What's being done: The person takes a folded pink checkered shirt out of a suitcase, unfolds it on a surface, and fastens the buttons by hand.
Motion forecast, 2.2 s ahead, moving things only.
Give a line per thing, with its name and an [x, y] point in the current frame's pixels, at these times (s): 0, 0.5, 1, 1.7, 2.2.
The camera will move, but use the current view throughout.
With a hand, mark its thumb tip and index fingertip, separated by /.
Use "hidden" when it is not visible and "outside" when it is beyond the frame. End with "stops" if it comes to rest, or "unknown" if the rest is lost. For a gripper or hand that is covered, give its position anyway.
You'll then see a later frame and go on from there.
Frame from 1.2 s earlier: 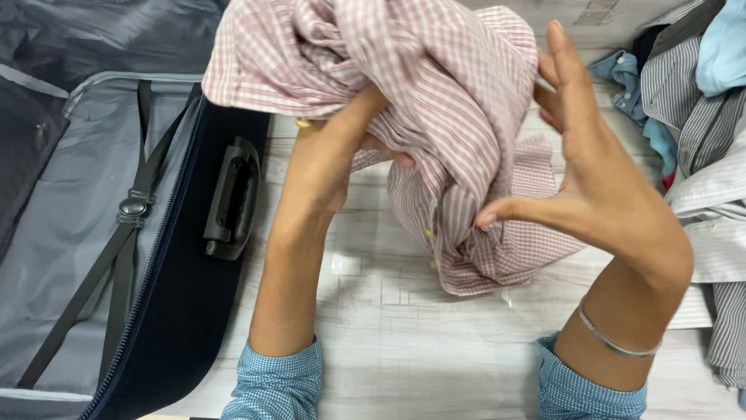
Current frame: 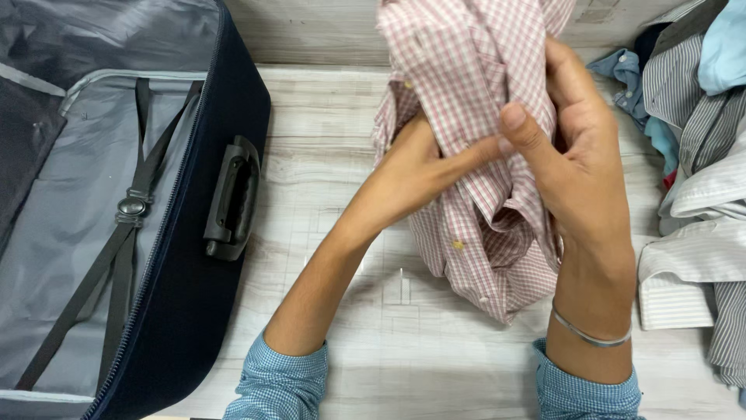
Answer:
pink checkered shirt: [480, 140] [402, 133] [371, 118] [734, 186] hidden
left hand: [506, 140]/[491, 115] [339, 49]/[348, 32] [326, 42]/[334, 25] [683, 130]/[636, 111] unknown
right hand: [499, 115]/[530, 21] [441, 215]/[500, 42] [379, 197]/[379, 154] outside outside

